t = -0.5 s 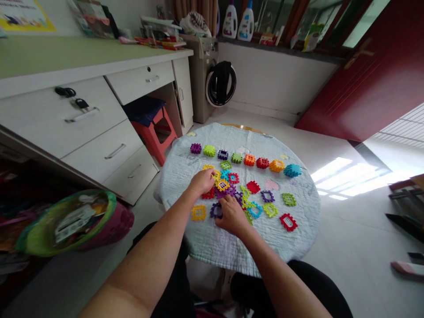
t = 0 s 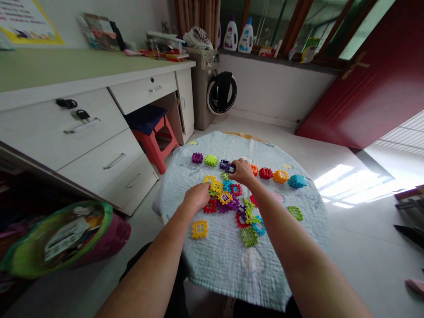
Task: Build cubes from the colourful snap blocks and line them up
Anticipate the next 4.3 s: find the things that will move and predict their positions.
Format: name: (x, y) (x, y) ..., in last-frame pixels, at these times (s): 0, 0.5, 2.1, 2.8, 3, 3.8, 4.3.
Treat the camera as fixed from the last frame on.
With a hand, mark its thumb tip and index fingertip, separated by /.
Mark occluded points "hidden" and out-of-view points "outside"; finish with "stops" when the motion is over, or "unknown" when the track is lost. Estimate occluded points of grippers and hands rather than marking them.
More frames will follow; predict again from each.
yellow window tile: (225, 198) (225, 198) (228, 200) (232, 204) (234, 205) (220, 194) (218, 193)
left hand: (207, 191)/(211, 192) (207, 191)/(211, 191) (222, 205)/(229, 193) (230, 211)/(231, 196) (234, 212)/(237, 200) (216, 198)/(220, 189) (229, 219)/(231, 210)
right hand: (229, 175)/(231, 166) (224, 167)/(226, 160) (258, 234)/(254, 223) (247, 219)/(244, 206) (237, 218)/(240, 201) (245, 215)/(246, 202) (249, 218)/(247, 204)

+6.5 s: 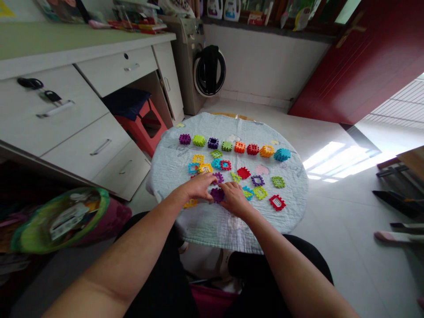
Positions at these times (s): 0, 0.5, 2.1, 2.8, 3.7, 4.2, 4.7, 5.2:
purple square snap tile: (217, 194) (219, 196) (185, 136) hidden (185, 136) stops
left hand: (213, 200)/(217, 186) (217, 204)/(219, 194) (186, 142)/(187, 134) unknown
right hand: (220, 201)/(217, 187) (239, 187)/(238, 175) (242, 185)/(240, 174) (242, 185)/(241, 174) (235, 196)/(230, 193) (249, 181)/(244, 171) (247, 172)/(244, 173) (257, 172)/(258, 164)

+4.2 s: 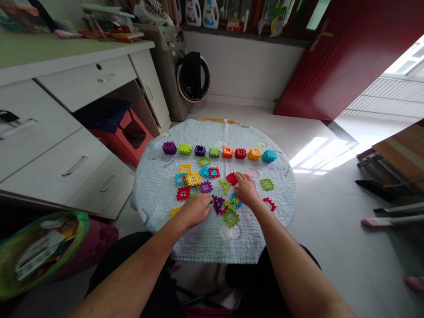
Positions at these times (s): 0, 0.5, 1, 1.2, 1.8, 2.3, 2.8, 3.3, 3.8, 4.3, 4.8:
solid red square tile: (232, 178) (234, 176) (236, 179) (236, 179) (236, 178) (235, 178) (234, 177) (243, 150) stops
red square frame tile: (214, 172) (214, 172) (214, 172) (214, 172) (225, 167) hidden hidden hidden hidden hidden hidden
right hand: (238, 188)/(232, 177) (235, 179)/(233, 179) (246, 177)/(246, 169) (235, 180)/(233, 176) (221, 173)/(226, 163) (231, 182)/(239, 177) (232, 182)/(238, 178) (244, 157)/(243, 149) (242, 156)/(241, 149) (243, 157)/(240, 148) (241, 184)/(239, 171)

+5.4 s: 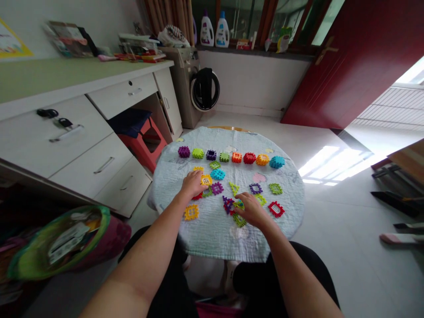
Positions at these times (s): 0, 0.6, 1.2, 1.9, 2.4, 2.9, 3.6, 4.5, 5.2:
yellow window tile: (206, 180) (221, 188) (230, 191) (232, 191) (237, 191) (234, 192) (235, 190) (258, 168) (261, 158)
left hand: (206, 186)/(204, 175) (224, 194)/(221, 183) (227, 197)/(226, 188) (225, 190)/(222, 187) (218, 188)/(219, 185) stops
right hand: (236, 208)/(234, 200) (235, 202)/(232, 190) (236, 193)/(232, 192) (237, 193)/(235, 188) (246, 188)/(239, 183) (239, 188)/(240, 183) (234, 195)/(237, 187) (258, 175)/(257, 163) (264, 160)/(261, 153)

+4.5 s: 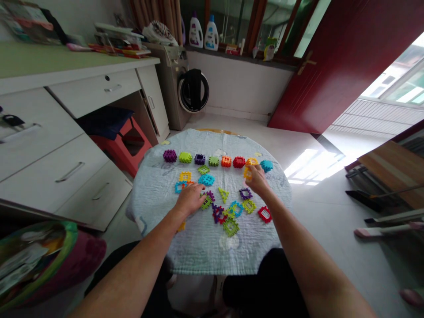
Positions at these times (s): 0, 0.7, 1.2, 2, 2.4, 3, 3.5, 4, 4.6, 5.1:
yellow window tile: (248, 173) (250, 162) stops
yellow square frame tile: (185, 177) (185, 177) (185, 177) (185, 177) (185, 177) (185, 177) (197, 182) (198, 181) (194, 183) (191, 186)
light blue square tile: (207, 180) (207, 180) (207, 180) (207, 180) (207, 180) (207, 180) (207, 180) (207, 180) (207, 180) (212, 205)
left hand: (205, 196)/(205, 191) (204, 195)/(205, 189) (203, 195)/(205, 190) (182, 186)/(188, 183) (179, 191)/(182, 187) (182, 185)/(187, 180) (189, 187)/(196, 180) (197, 185)/(196, 179) (191, 187)/(194, 181) (187, 192)/(192, 182)
right hand: (248, 180)/(246, 168) (253, 164)/(250, 157) (255, 164)/(251, 154) (228, 222)/(223, 214) (226, 212)/(222, 205) (227, 210)/(223, 204) (227, 210)/(222, 204) (225, 213)/(219, 208) (224, 212)/(220, 207) (214, 211)/(212, 204)

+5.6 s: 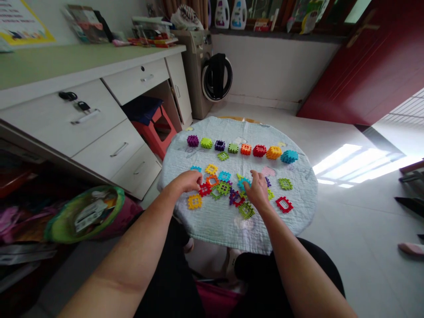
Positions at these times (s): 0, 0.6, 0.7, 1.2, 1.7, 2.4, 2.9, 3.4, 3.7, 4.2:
yellow square snap tile: (194, 202) (194, 202) (193, 202) (207, 193) (215, 204) (216, 203) (223, 196) (215, 166) (211, 165) (208, 166)
left hand: (197, 188)/(200, 186) (204, 171)/(207, 171) (203, 166)/(206, 165) (204, 171)/(208, 171) (207, 186)/(210, 179) (206, 185)/(209, 176) (204, 184)/(204, 177) (209, 182)/(207, 177) (205, 175)/(204, 172) (194, 171)/(196, 168)
right hand: (246, 181)/(249, 172) (208, 208)/(204, 202) (200, 211)/(196, 204) (213, 193)/(210, 195) (218, 201)/(218, 201) (216, 208)/(215, 199) (222, 199)/(222, 190) (214, 170)/(217, 163) (212, 167)/(215, 162) (207, 169)/(211, 165)

